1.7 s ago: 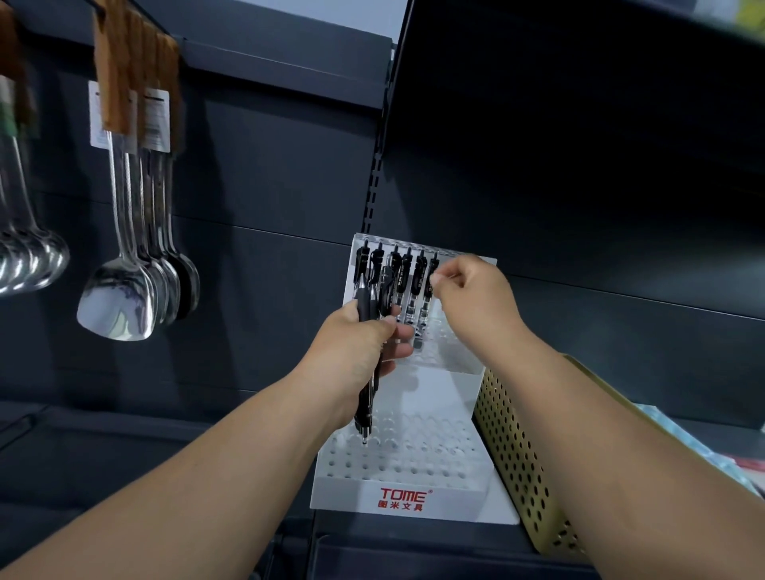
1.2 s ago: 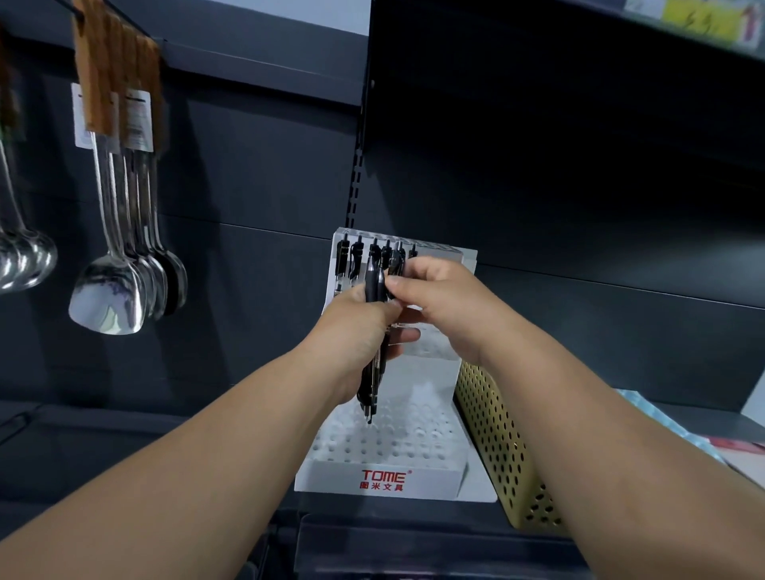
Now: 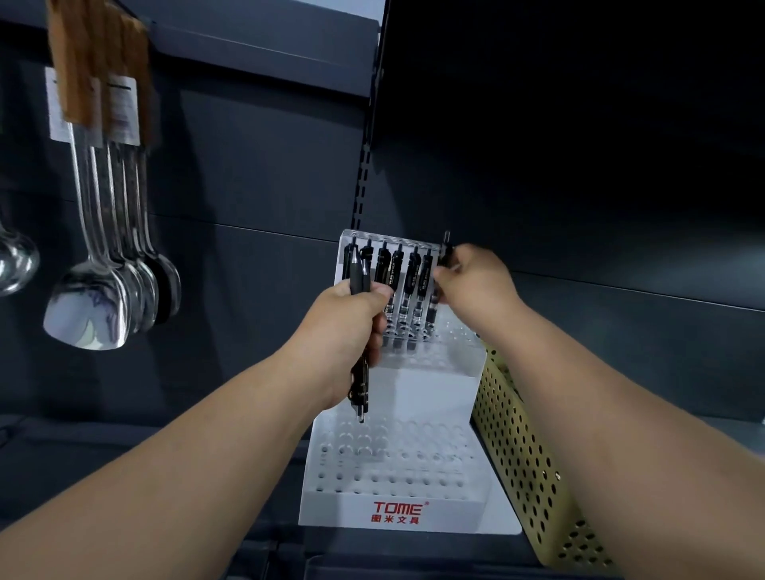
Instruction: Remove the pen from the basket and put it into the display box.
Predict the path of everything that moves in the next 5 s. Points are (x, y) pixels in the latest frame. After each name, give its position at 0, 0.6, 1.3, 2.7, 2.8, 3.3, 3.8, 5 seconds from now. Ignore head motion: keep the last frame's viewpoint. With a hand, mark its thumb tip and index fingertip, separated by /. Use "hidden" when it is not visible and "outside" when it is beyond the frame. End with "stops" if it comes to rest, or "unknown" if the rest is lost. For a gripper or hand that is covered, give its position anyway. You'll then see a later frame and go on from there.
black retractable pen: hidden (383, 322) (405, 307) (476, 275) (473, 277) (453, 292) stops
black retractable pen: (360, 332) (365, 334) (362, 330) (367, 345) (368, 344) (376, 346) (425, 315) (478, 271)
left hand: (384, 294)/(394, 293) (391, 291)/(402, 291) (385, 282)/(397, 278) (372, 315)/(390, 298) (372, 316)/(391, 300) (378, 321)/(402, 299) (390, 319)/(403, 288) (413, 320)/(419, 303)
right hand: (435, 264)/(442, 274) (418, 273)/(419, 285) (416, 325)/(415, 315) (487, 234)/(496, 241) (478, 237)/(488, 246) (447, 269)/(468, 278) (426, 334)/(402, 290) (476, 256)/(485, 270)

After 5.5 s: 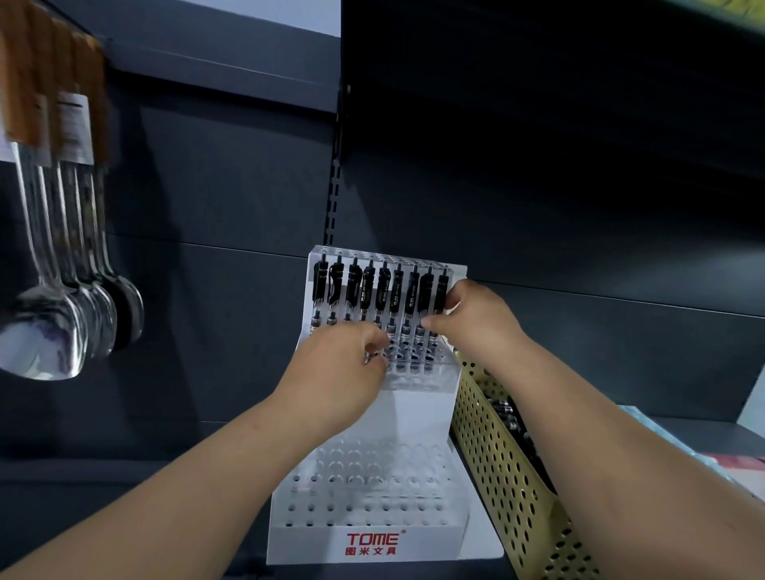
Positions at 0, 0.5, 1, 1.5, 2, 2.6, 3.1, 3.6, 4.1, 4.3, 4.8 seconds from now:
black retractable pen: hidden hidden hidden hidden hidden (584, 343) (605, 333) (582, 344) (611, 337) (628, 319) (633, 326)
black retractable pen: hidden hidden hidden hidden hidden hidden hidden (542, 363) (575, 347) (587, 324) (587, 341)
left hand: (382, 348)/(391, 327) (383, 346)/(389, 328) (435, 361)/(444, 335) (527, 436)/(521, 407) (535, 446)/(514, 401) (579, 431)/(538, 401) (589, 384)/(579, 390) (538, 359)/(548, 358) (577, 386)/(515, 331) (606, 436)/(558, 344) (569, 380)/(557, 370)
right hand: (423, 313)/(446, 306) (438, 269)/(427, 260) (539, 388)/(543, 391) (504, 459)/(527, 478) (524, 458)/(545, 477) (564, 388)/(557, 384) (557, 364)/(556, 358) (539, 375)/(530, 369) (549, 359)/(548, 352) (556, 333)/(550, 331) (564, 314)/(567, 343)

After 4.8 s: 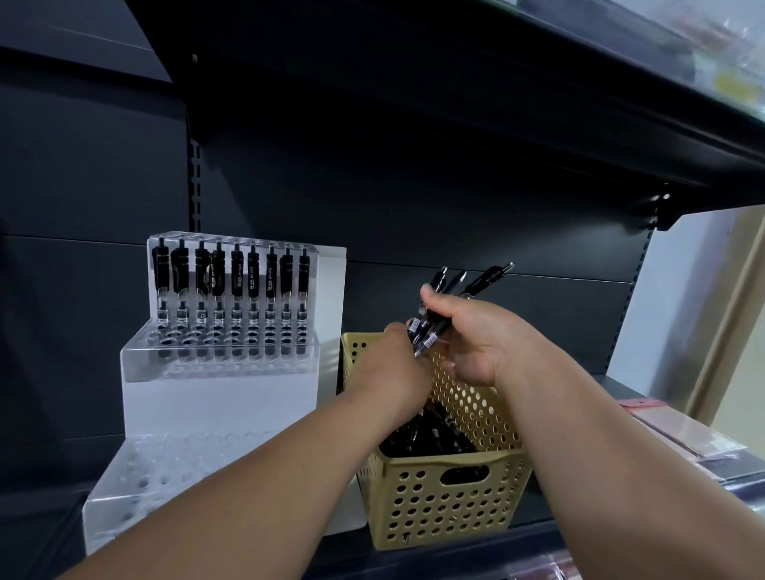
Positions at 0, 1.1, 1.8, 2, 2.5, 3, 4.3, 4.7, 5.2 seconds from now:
black retractable pen: (469, 293) (257, 235) (155, 270) (153, 279) (133, 283) (108, 288) stops
black retractable pen: hidden (106, 276) (56, 325) (53, 327) (110, 286) (163, 282) (176, 288) (165, 288) (150, 289)
black retractable pen: hidden hidden hidden hidden hidden hidden (82, 288) (90, 288) (233, 242)
black retractable pen: (436, 311) (63, 302) (16, 321) (14, 322) (35, 321) (24, 307) (48, 321) (46, 323) (38, 327)
left hand: (422, 350)/(414, 341) (94, 321)/(98, 328) (50, 336)/(58, 336) (48, 340)/(56, 339) (74, 340)/(80, 340) (65, 309)/(70, 322) (82, 321)/(99, 341) (82, 335)/(96, 348) (72, 329)/(96, 338)
right hand: (416, 287)/(419, 315) (248, 247)/(246, 242) (148, 268)/(164, 278) (144, 289)/(159, 301) (119, 293)/(111, 282) (177, 266)/(179, 268) (149, 303)/(188, 290) (75, 312)/(87, 324) (221, 216)/(234, 231)

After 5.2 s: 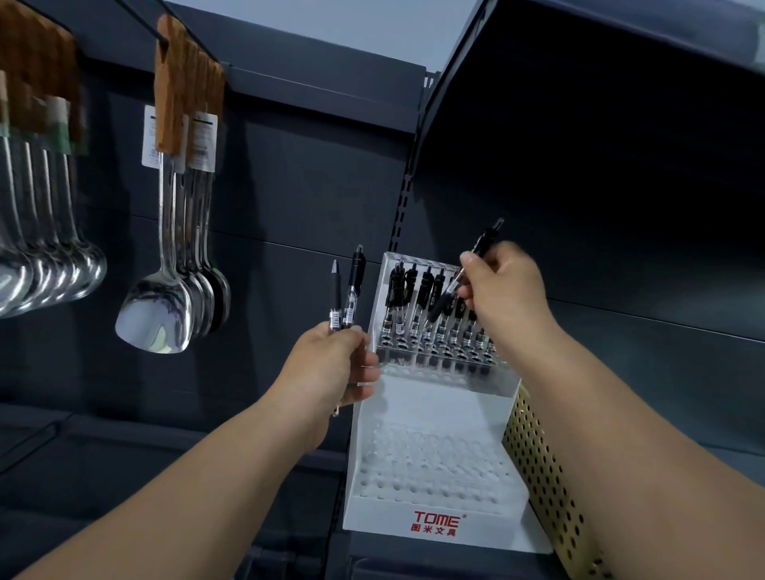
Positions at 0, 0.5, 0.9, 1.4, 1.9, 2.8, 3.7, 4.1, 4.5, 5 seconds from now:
black retractable pen: (464, 271) (434, 280) (425, 292) (414, 301) (410, 300) hidden (420, 306) stops
black retractable pen: (353, 299) (354, 299) (355, 300) (353, 300) (353, 301) (390, 295) (452, 278) (441, 301) (436, 308) (436, 309)
black retractable pen: (336, 323) (336, 323) (336, 325) (334, 324) (334, 324) (366, 327) (354, 322) (356, 326) (364, 322) (401, 325)
left hand: (357, 328)/(368, 337) (357, 330)/(368, 338) (357, 331)/(368, 341) (354, 333)/(365, 342) (354, 334)/(365, 342) (389, 332)/(400, 339) (374, 327)/(382, 335) (374, 333)/(382, 339) (382, 330)/(389, 342) (401, 359)/(396, 358)
right hand: (468, 251)/(469, 263) (430, 255)/(441, 270) (417, 276)/(433, 292) (399, 264)/(411, 264) (409, 251)/(418, 247) (393, 294)/(392, 301) (448, 269)/(457, 277) (431, 294)/(446, 305) (428, 306)/(446, 325) (426, 318)/(406, 291)

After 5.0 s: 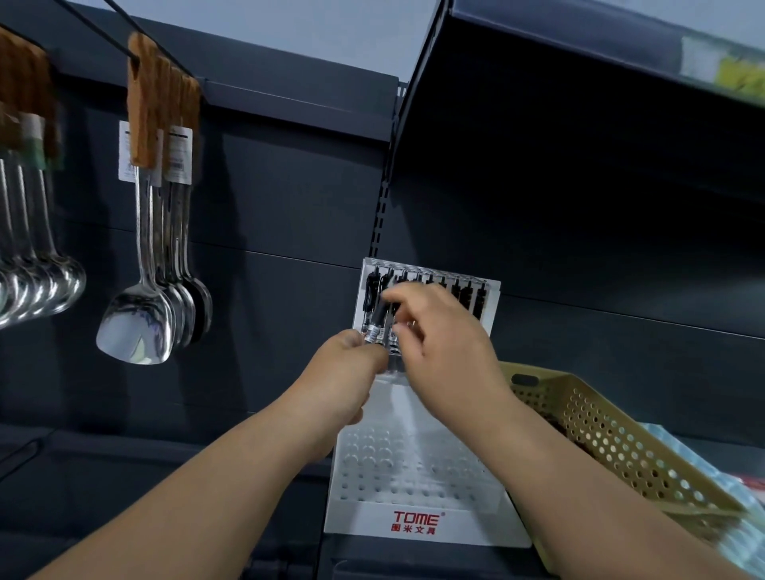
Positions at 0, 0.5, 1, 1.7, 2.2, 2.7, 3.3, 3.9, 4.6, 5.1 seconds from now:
black retractable pen: (375, 329) (470, 292) (441, 283) (427, 316) (425, 315) (425, 315) (425, 315) (425, 315) (425, 315) hidden
black retractable pen: hidden hidden hidden hidden hidden hidden hidden hidden (644, 404) (634, 419)
black retractable pen: hidden hidden hidden hidden hidden hidden hidden hidden (586, 366) (550, 368)
black retractable pen: hidden hidden hidden hidden hidden hidden hidden hidden (614, 354) (558, 360)
left hand: (376, 361)/(370, 361) (380, 328)/(370, 322) (395, 384)/(387, 323) (394, 384)/(388, 324) (453, 391)/(446, 336) (590, 450)/(550, 414) (574, 449)/(547, 428) (573, 449)/(548, 424) (591, 434)/(553, 367) (525, 373)/(525, 313)
right hand: (398, 321)/(378, 295) (464, 305)/(467, 306) (429, 290)/(437, 295) (410, 328)/(436, 339) (516, 358)/(529, 371) (542, 459)/(560, 460) (569, 491)/(573, 494) (564, 468)/(564, 467) (617, 357)/(597, 353) (575, 366)/(553, 361)

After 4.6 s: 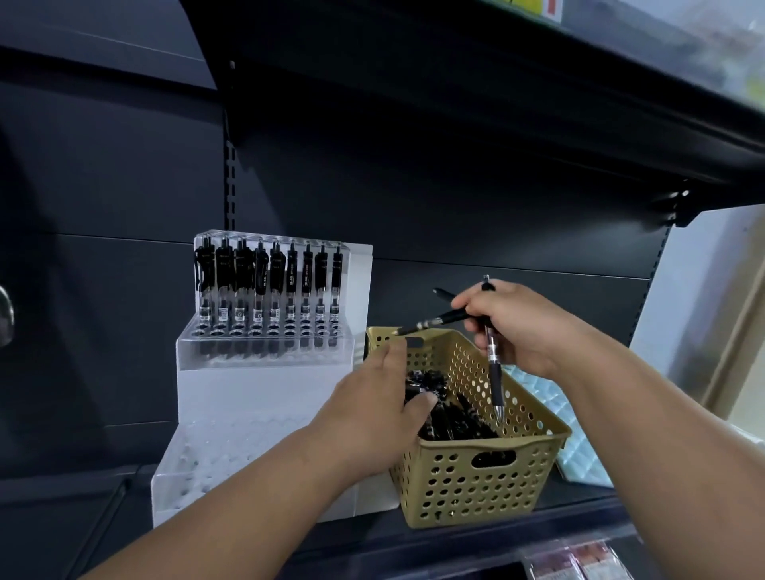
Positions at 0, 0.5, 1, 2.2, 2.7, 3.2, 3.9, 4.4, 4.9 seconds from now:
black retractable pen: (493, 349) (454, 368) (401, 349) (208, 252) (204, 271) (201, 295) (197, 290) stops
black retractable pen: (440, 321) (378, 327) (214, 305) (129, 295) (123, 299) (132, 302) (157, 289) (247, 245) (226, 273)
black retractable pen: (464, 305) (385, 318) (183, 336) (101, 338) (93, 343) (101, 346) (128, 345) (121, 354) (115, 363)
left hand: (435, 387)/(407, 326) (358, 336)/(358, 271) (175, 346)/(169, 372) (133, 332)/(143, 346) (121, 337)/(132, 351) (132, 338)/(141, 353) (161, 325)/(171, 341) (151, 321)/(165, 356) (144, 329)/(161, 366)
right hand: (466, 308)/(449, 306) (397, 321)/(368, 319) (381, 270)/(370, 305) (201, 228)/(214, 228) (194, 252)/(204, 245) (193, 280)/(211, 291) (155, 301)/(154, 297) (240, 240)/(240, 250) (213, 272)/(232, 278)

